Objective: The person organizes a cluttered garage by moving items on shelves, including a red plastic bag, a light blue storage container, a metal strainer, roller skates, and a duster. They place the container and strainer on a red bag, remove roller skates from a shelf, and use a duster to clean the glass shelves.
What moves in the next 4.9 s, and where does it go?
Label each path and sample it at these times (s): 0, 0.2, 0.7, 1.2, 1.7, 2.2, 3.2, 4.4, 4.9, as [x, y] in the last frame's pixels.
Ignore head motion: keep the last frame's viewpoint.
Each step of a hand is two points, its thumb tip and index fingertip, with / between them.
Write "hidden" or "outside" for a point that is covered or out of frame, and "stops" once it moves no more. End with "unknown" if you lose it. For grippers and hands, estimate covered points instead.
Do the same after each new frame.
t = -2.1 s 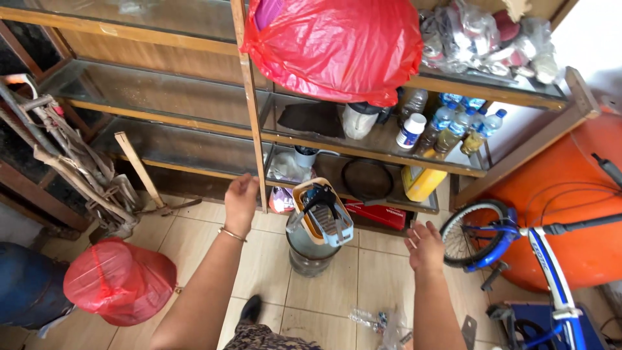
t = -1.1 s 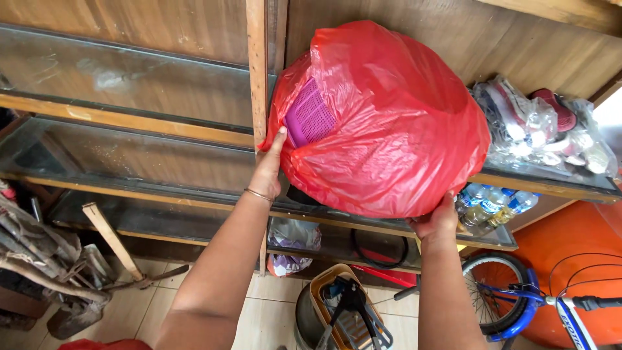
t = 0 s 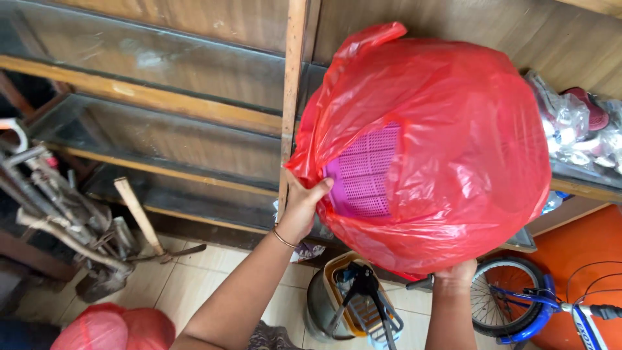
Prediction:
red plastic bag with purple basket inside: [423, 151] [422, 164] [372, 186] [267, 260] [145, 345] outside [114, 332] stops
left hand: [342, 182]/[310, 156] [336, 205]/[305, 180] [279, 300]/[242, 278] outside outside outside outside [235, 296]/[238, 287] [293, 296]/[294, 286]
right hand: [462, 230]/[447, 223] [458, 238]/[442, 233] [421, 250]/[407, 249] [341, 277]/[329, 277] [232, 321]/[222, 320] [178, 322]/[165, 339] [213, 299]/[215, 302] [430, 349]/[413, 345] outside

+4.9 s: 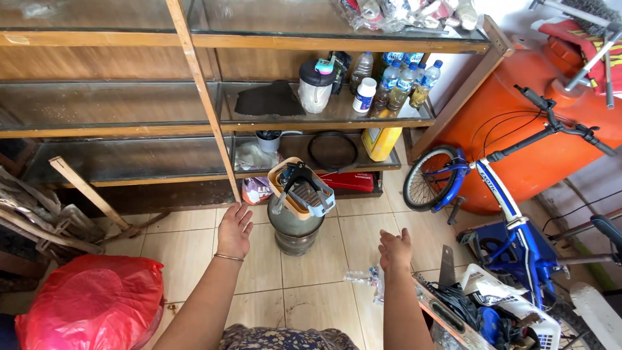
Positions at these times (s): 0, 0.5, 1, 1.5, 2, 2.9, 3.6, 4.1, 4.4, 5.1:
left hand: [233, 203]/[236, 202] [261, 192]/[262, 191] [280, 163]/[288, 162] [290, 144]/[295, 148] [301, 111]/[306, 97] [309, 133]/[333, 141] [316, 174]/[323, 177] [330, 172]/[337, 174] [330, 161]/[336, 165] [318, 137]/[325, 142]
right hand: [384, 230]/[411, 232] [406, 239]/[415, 238] [399, 211]/[394, 208] [320, 157]/[331, 139] [326, 146]/[314, 158] [340, 184]/[344, 182] [477, 278]/[501, 281] [488, 273]/[495, 278] [475, 247]/[476, 249] [469, 205]/[472, 205]

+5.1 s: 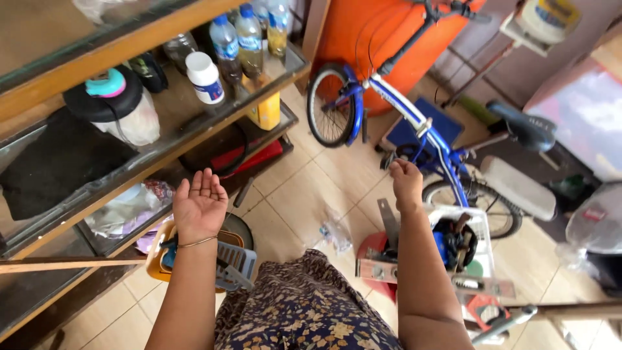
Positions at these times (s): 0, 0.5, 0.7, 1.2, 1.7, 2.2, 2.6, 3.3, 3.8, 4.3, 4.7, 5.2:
left hand: [183, 177]/[197, 174] [156, 162]/[170, 158] [149, 150]/[161, 147] [209, 111]/[218, 110] [281, 63]/[287, 64] [305, 63]/[312, 64] [301, 70]/[308, 71] [308, 72]/[313, 72] [304, 76]/[309, 75] [262, 103]/[268, 99] [216, 156]/[222, 149] [264, 173]/[270, 166]
right hand: [393, 163]/[395, 160] [392, 110]/[393, 108] [398, 86]/[398, 85] [413, 32]/[415, 34] [432, 21]/[434, 22] [441, 17]/[445, 14] [446, 9]/[463, 4] outside [440, 3]/[430, 16] [390, 56]/[378, 70] [360, 95]/[357, 111] [399, 172]/[399, 178]

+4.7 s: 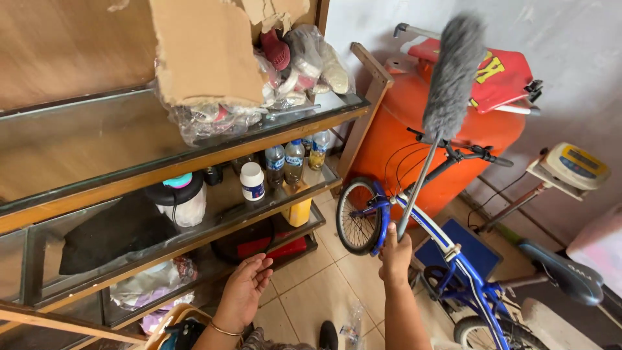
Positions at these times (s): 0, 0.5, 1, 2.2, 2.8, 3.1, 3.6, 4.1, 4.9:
gray fluffy duster with long handle: [439, 134] [485, 216] [484, 275] outside outside outside outside outside outside
left hand: [257, 264]/[263, 257] [297, 287]/[303, 280] [312, 344]/[315, 331] outside outside outside outside outside outside
right hand: [394, 224]/[390, 237] [432, 307]/[432, 313] outside outside outside/[414, 349] outside outside outside outside

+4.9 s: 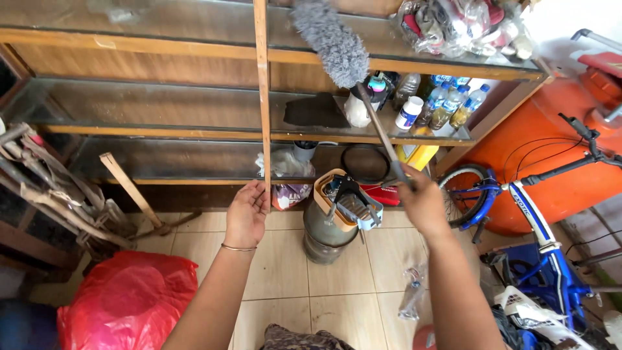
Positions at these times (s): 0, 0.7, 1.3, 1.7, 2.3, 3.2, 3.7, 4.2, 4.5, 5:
gray fluffy duster with long handle: [355, 82] [352, 61] [384, 58] [371, 70] [379, 121] [271, 65] [76, 63] [126, 65] [45, 51] [39, 56]
left hand: [253, 189]/[254, 182] [221, 190]/[222, 182] [244, 190]/[244, 182] [266, 189]/[265, 180] [282, 202]/[280, 192] [187, 223]/[184, 217] [85, 259]/[81, 250] [39, 288]/[38, 277] [38, 293]/[37, 282] [9, 303]/[13, 290]
right hand: [401, 189]/[400, 166] [417, 174]/[418, 158] [441, 163]/[442, 147] [441, 177]/[441, 160] [493, 219]/[483, 201] [327, 161]/[327, 142] [229, 150]/[221, 127] [206, 156]/[206, 135] [196, 151]/[188, 126] [166, 131]/[159, 115]

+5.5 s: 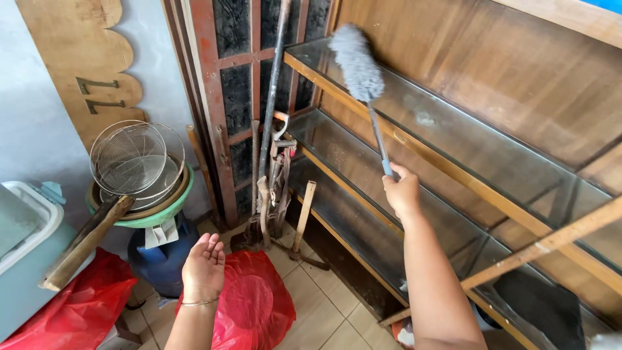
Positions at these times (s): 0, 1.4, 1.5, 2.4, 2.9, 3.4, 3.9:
gray fluffy duster with long handle: [367, 97] [337, 120] [333, 122] outside outside outside [399, 104]
left hand: [203, 244]/[208, 234] [212, 232]/[216, 224] [210, 230]/[215, 221] [183, 227]/[193, 218] [181, 230]/[187, 221] [186, 231]/[193, 222] [184, 237]/[191, 229]
right hand: [387, 179]/[390, 166] [400, 224]/[400, 203] [415, 242]/[413, 219] [445, 54]/[450, 24] [439, 73]/[441, 45] [410, 93]/[418, 67] [422, 224]/[430, 208]

